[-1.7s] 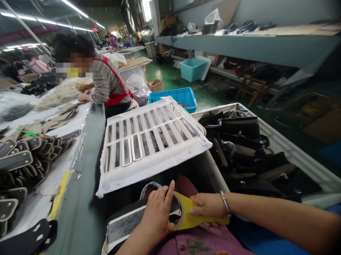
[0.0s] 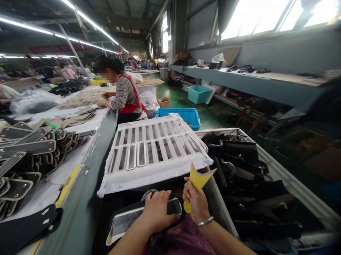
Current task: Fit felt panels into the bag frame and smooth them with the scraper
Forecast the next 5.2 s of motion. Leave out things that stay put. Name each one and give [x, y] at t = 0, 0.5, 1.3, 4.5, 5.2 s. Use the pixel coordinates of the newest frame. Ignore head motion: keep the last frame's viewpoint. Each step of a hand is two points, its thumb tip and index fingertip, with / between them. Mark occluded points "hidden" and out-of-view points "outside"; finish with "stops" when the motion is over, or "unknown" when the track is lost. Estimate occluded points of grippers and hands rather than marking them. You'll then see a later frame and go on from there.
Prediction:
yellow scraper: [196, 183] hidden hidden outside outside
left hand: [179, 216]/[171, 192] [177, 212]/[172, 193] [179, 218]/[172, 195] [111, 248]/[110, 210] [88, 231]/[109, 210]

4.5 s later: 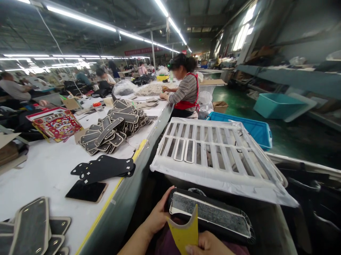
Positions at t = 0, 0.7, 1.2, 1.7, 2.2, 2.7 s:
yellow scraper: [185, 236] [176, 228] [176, 224] [177, 221] [180, 224] hidden
black bag with wrapped handle: [210, 216] [208, 212] [208, 210] [211, 212] [212, 215] [218, 216]
left hand: [175, 221]/[173, 188] [158, 194]/[171, 188] [160, 188]/[174, 186] [165, 183]/[177, 188] [177, 188]/[176, 185] [188, 189]/[182, 193]
right hand: [186, 246]/outside [175, 229]/[174, 244] unknown

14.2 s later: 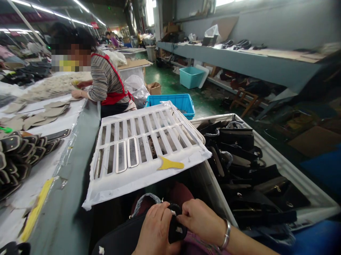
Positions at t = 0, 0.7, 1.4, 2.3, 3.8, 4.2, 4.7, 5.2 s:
black bag with wrapped handle: [141, 223] [139, 229] [134, 222] [127, 231] [127, 235] [131, 226] [128, 232] [140, 229]
black panel with white tabs: [140, 235] [138, 243] [138, 238] [130, 244] [127, 243] [131, 237] [131, 241] [143, 237]
left hand: [174, 235]/[173, 216] [174, 240]/[172, 207] unknown
right hand: [180, 216]/[186, 223] [182, 223]/[185, 217] outside/[138, 217] outside/[107, 235] outside/[105, 236] outside/[103, 236] outside/[127, 222] outside/[150, 215]

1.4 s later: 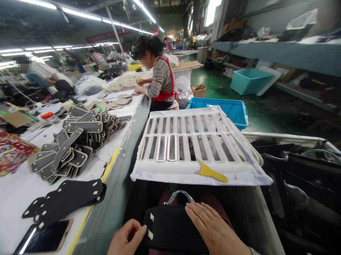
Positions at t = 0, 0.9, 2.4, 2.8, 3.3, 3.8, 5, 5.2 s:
black bag with wrapped handle: [180, 212] [176, 217] [176, 220] [179, 215] [176, 219] [185, 222] [189, 218] [185, 219]
black panel with white tabs: [184, 229] [178, 230] [176, 227] [179, 224] [179, 228] [188, 231] stops
right hand: outside/[185, 211] [165, 248]/[157, 211] [158, 243]/[155, 210] [153, 240]/[153, 210] [176, 250]/[173, 209] outside/[196, 214] [222, 247]/[213, 209] outside/[197, 214]

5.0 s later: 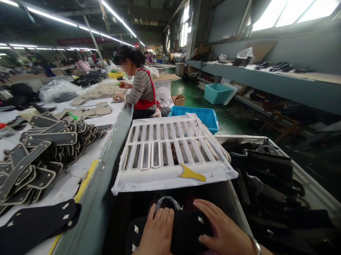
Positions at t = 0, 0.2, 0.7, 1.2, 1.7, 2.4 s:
black bag with wrapped handle: [173, 220] [170, 221] [166, 222] [162, 225] [158, 228] [159, 237]
black panel with white tabs: [173, 232] [172, 233] [167, 232] [164, 234] [158, 234] [160, 235]
left hand: [183, 254]/[174, 211] outside/[163, 216] [172, 254]/[166, 219] outside/[156, 213] outside/[131, 217] [127, 239]/[131, 219]
right hand: [202, 238]/[194, 205] outside/[180, 213] [170, 250]/[174, 218] [161, 215]/[170, 217] [148, 225]/[159, 218] [139, 230]/[144, 212]

